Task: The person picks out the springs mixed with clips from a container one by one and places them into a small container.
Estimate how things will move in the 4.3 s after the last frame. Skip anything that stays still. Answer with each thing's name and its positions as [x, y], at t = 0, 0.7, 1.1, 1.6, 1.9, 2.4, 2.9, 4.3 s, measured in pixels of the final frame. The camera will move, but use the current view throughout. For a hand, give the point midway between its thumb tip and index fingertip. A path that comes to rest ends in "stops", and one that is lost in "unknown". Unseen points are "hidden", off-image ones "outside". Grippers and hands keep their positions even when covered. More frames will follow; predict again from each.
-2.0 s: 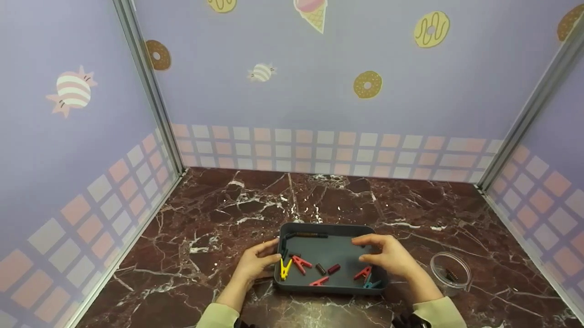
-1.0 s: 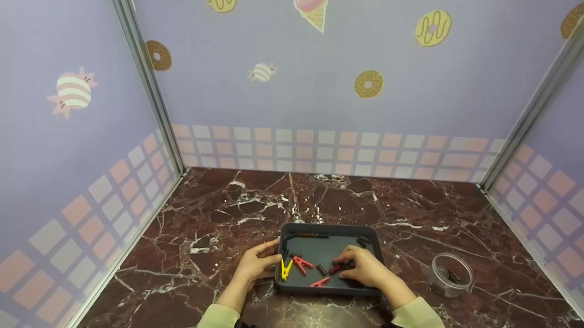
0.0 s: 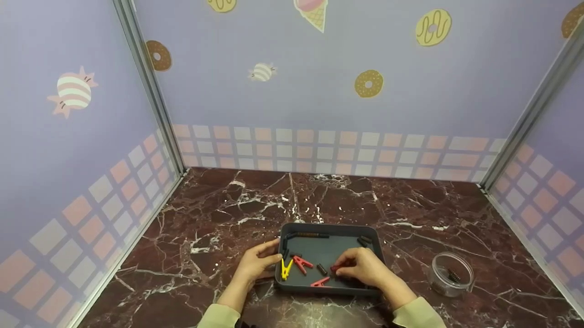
red spring: [335, 269] [341, 259] [349, 254] [369, 244] [379, 241] [417, 238] [445, 251] hidden
right hand: [331, 265] [336, 256] [344, 251] [362, 241] [377, 239] [412, 236] [438, 249] [434, 247]

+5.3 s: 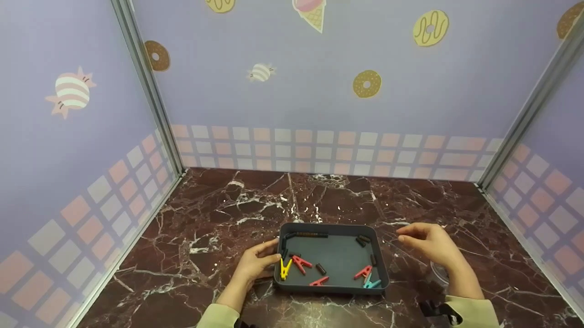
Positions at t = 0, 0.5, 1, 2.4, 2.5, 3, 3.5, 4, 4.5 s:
brown spring: [321, 269] [321, 269] [321, 269] [321, 269] [321, 269] [321, 268] [321, 260] [328, 254] [343, 250]
right hand: [394, 231] [376, 233] [353, 241] [316, 263] [316, 264] [316, 265] [315, 258] [321, 252] [336, 248]

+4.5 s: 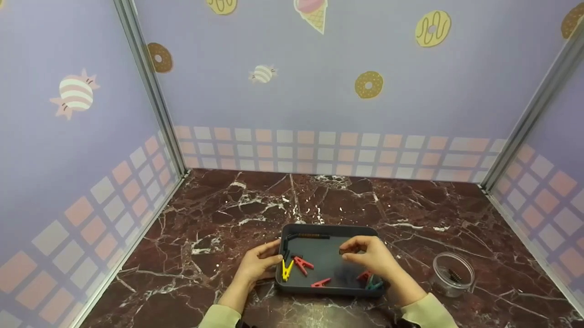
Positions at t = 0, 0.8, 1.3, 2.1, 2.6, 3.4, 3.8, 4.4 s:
brown spring: [345, 251] [391, 249] [434, 251] [447, 262] hidden hidden hidden hidden
right hand: [337, 249] [386, 247] [426, 248] [439, 260] [438, 260] [430, 251] [411, 250] [389, 248]

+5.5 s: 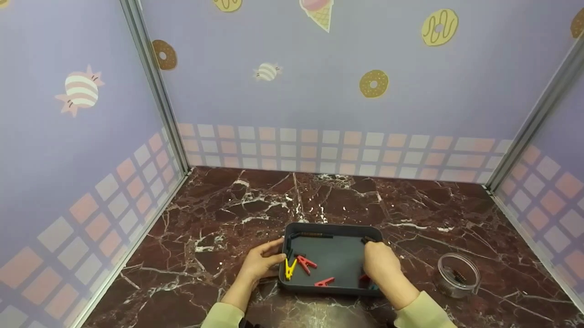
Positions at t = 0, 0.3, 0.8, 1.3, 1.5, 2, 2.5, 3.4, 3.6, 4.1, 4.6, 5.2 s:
brown spring: hidden hidden hidden [355, 258] [351, 259] [351, 261] [352, 261] [352, 253] [354, 252] [370, 250] [401, 246] [445, 253]
right hand: [366, 250] [365, 252] [365, 250] [352, 255] [348, 256] [350, 258] [349, 256] [347, 251] [349, 250] [366, 247] [396, 242] [439, 249]

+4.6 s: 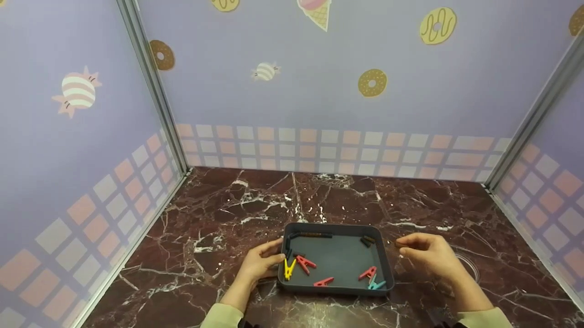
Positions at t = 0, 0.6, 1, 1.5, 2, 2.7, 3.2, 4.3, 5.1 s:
brown spring: [400, 245] [444, 252] [457, 256] [455, 261] hidden hidden hidden hidden hidden
right hand: [395, 242] [438, 248] [450, 253] [448, 259] [448, 259] [447, 255] [427, 245] [373, 235] [360, 237]

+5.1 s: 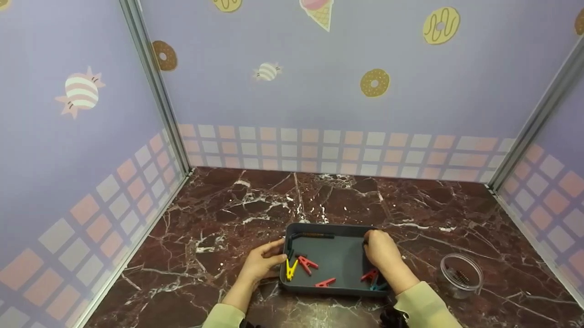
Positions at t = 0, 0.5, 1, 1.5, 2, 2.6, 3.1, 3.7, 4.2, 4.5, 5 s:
dark spring: [365, 243] [359, 249] [358, 250] [355, 251] [354, 252] [353, 247] [360, 246] [386, 246] [419, 248] [437, 251] [451, 261]
right hand: [362, 238] [355, 246] [356, 248] [353, 249] [350, 249] [347, 244] [354, 243] [381, 244] [413, 245] [431, 247] [447, 258]

